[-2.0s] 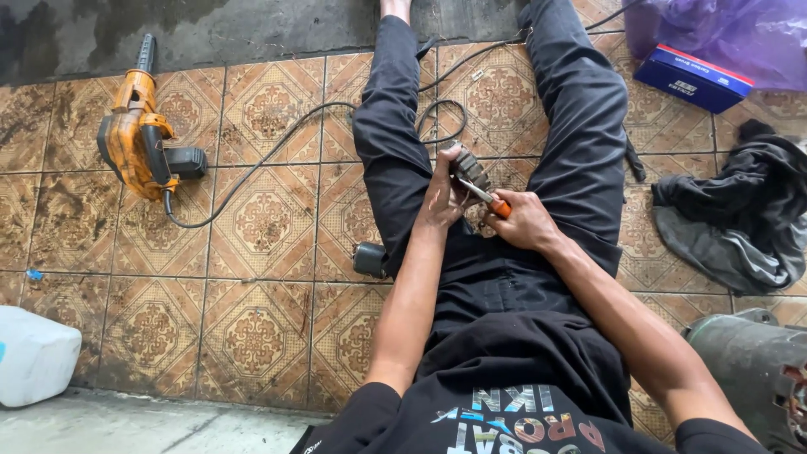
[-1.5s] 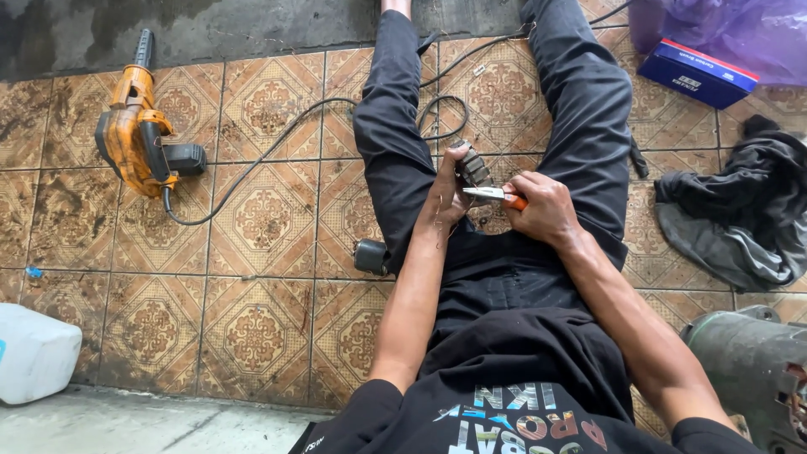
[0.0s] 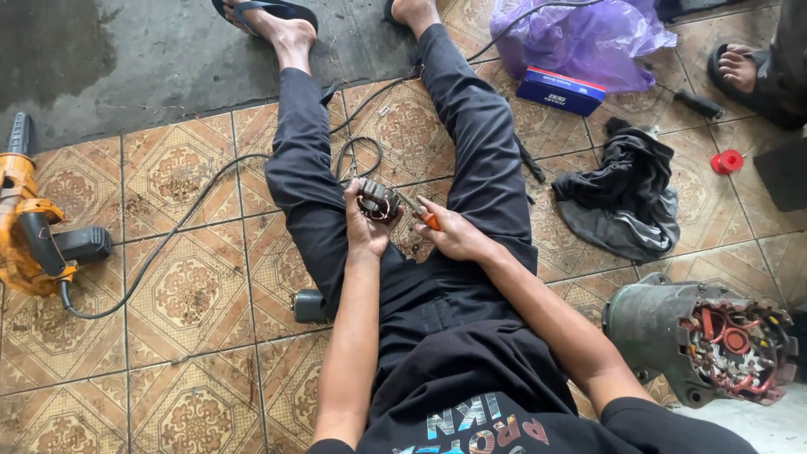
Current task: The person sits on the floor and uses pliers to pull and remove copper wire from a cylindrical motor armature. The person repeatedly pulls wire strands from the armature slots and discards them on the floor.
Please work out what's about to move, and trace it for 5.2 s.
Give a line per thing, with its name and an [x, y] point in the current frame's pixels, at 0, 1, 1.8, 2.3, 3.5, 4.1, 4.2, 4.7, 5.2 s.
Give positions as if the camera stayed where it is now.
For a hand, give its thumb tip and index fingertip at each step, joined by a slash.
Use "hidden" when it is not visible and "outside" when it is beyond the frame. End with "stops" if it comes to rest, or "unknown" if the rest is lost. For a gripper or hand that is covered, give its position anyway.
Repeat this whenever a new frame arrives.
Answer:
cylindrical motor armature: [377, 201] [376, 199] [384, 203] [384, 206] [392, 198] [395, 197] [394, 195] [390, 203] [382, 203]
left hand: [356, 177]/[372, 189] [352, 180]/[373, 186] [366, 182]/[382, 190] [364, 178]/[386, 188] [398, 179]/[379, 186] [402, 179]/[386, 185] [400, 177]/[383, 184] [386, 180]/[374, 196] [367, 172]/[363, 198]
right hand: [418, 233]/[416, 198] [415, 224]/[420, 178] [408, 240]/[400, 201] [412, 235]/[399, 197] [428, 238]/[422, 204] [428, 240]/[421, 203] [424, 230]/[418, 197] [425, 227]/[439, 207] [415, 236]/[424, 248]

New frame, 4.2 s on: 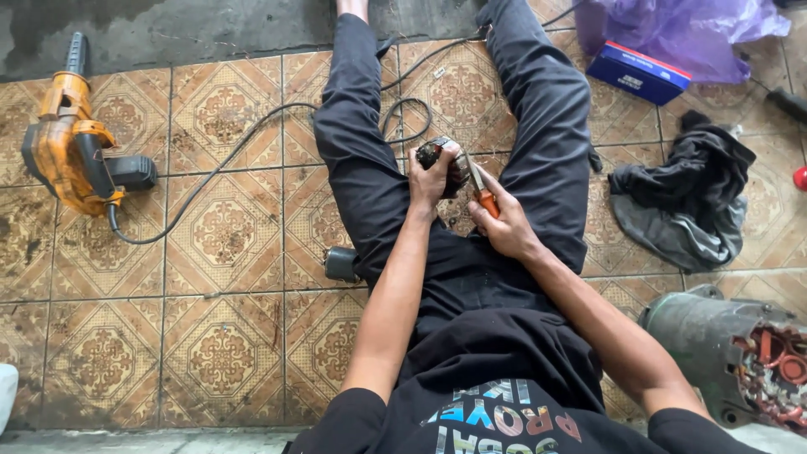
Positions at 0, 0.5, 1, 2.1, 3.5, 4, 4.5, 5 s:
orange-handled pliers: [484, 197] [478, 187] [468, 197] [465, 198] [465, 194] stops
left hand: [453, 146]/[432, 151] [437, 147]/[419, 163] [420, 136]/[408, 164] [433, 148]/[429, 152] [430, 140]/[435, 157] [432, 146]/[434, 150] stops
right hand: [472, 205]/[471, 169] [471, 202]/[489, 183] [462, 210]/[469, 224] [467, 179]/[467, 210] [458, 205]/[474, 227] [452, 209]/[466, 224] [470, 203]/[482, 209] [467, 192]/[480, 204]

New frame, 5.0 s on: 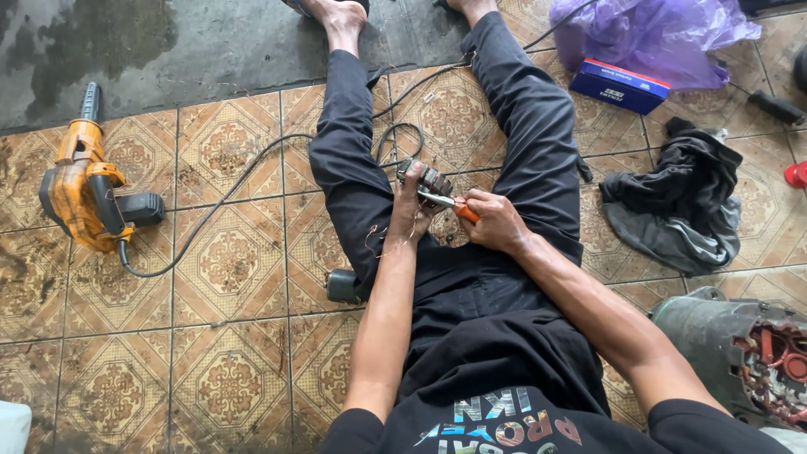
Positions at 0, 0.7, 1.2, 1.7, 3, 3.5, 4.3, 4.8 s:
orange-handled pliers: [459, 207] [460, 206] [462, 202] [473, 190] [465, 195] [466, 202] [471, 207] [477, 200]
copper wire strand: [376, 237] [382, 236] hidden hidden [504, 153] [511, 152] [521, 150] [525, 138]
left hand: [420, 162]/[421, 170] [428, 161]/[423, 166] [407, 154]/[414, 175] [412, 157]/[425, 174] [415, 159]/[425, 174] [419, 162]/[428, 176] [437, 164]/[420, 171] [439, 166]/[428, 169]

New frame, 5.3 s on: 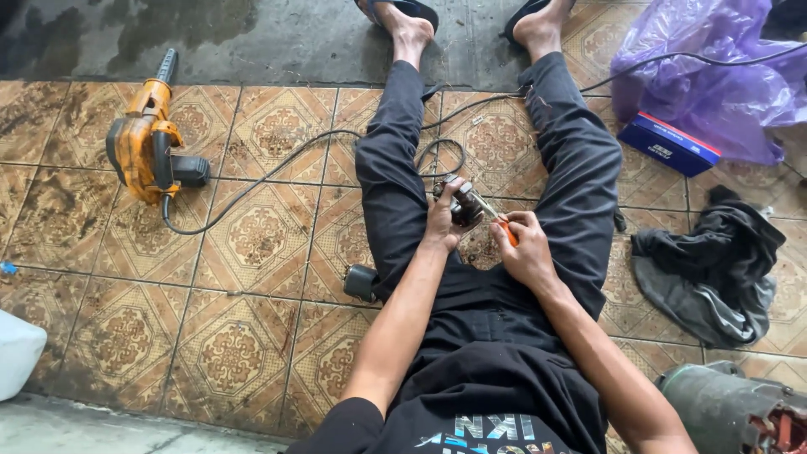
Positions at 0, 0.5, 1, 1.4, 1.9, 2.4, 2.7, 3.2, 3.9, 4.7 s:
copper wire strand: [538, 111] [543, 130] hidden hidden hidden [521, 110] hidden hidden hidden hidden
left hand: [462, 178]/[454, 186] [466, 179]/[446, 186] [462, 179]/[450, 185] [468, 179]/[471, 187] [457, 171]/[433, 188] [452, 172]/[434, 194] [451, 173]/[436, 192] [447, 172]/[443, 189] [456, 179]/[459, 192] [451, 167]/[468, 181]
right hand: [491, 226]/[502, 239] [485, 224]/[500, 228] [489, 245]/[498, 256] [488, 248]/[502, 262] [479, 235]/[492, 245] [485, 226]/[503, 236] [485, 227]/[500, 236] [484, 226]/[500, 239] [485, 246]/[504, 260] [490, 228]/[496, 244]

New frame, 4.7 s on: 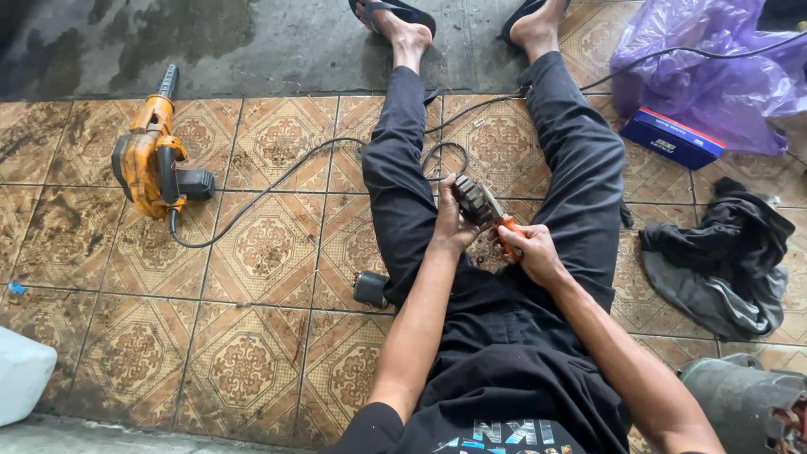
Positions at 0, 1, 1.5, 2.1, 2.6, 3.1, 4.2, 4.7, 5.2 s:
cylindrical motor armature: [473, 202] [470, 209] [476, 211] [471, 213] [469, 210] [474, 208] [459, 197] [456, 203] [462, 209]
left hand: [456, 170]/[473, 183] [464, 179]/[469, 195] [474, 182]/[468, 197] [471, 184]/[468, 200] [464, 186]/[459, 194] [479, 184]/[464, 188] [472, 181]/[446, 184] [458, 181]/[436, 192] [466, 181]/[444, 193]
right hand: [498, 230]/[504, 245] [486, 231]/[492, 246] [511, 220]/[522, 254] [498, 223]/[511, 248] [502, 228]/[512, 246] [507, 230]/[519, 254] [497, 235]/[511, 254] [490, 233]/[505, 242] [492, 251]/[501, 257]

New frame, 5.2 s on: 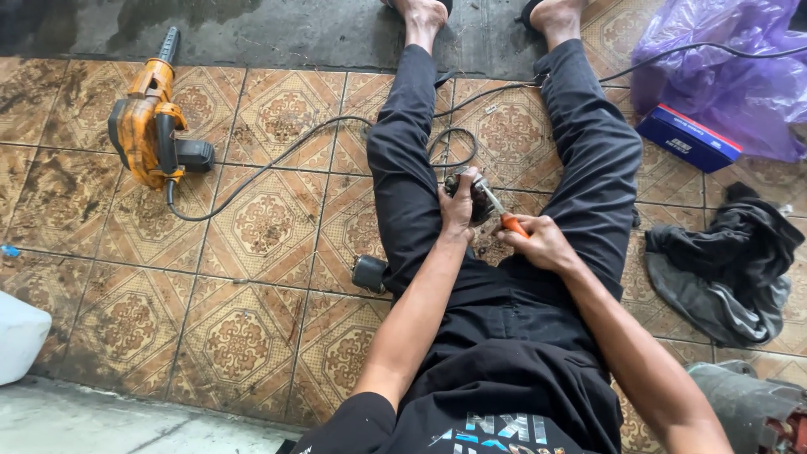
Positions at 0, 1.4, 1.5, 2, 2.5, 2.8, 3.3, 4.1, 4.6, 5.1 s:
left hand: [477, 167]/[453, 179] [464, 165]/[473, 185] [464, 168]/[476, 186] [475, 166]/[470, 170] [472, 168]/[467, 179] [471, 169]/[467, 179] [472, 163]/[467, 183] [468, 164]/[465, 175] stops
right hand: [500, 242]/[509, 249] [509, 220]/[500, 231] [511, 220]/[501, 228] [498, 239]/[514, 267] [494, 237]/[512, 251] [493, 245]/[513, 267] [498, 245]/[511, 250] [506, 232]/[517, 251] stops

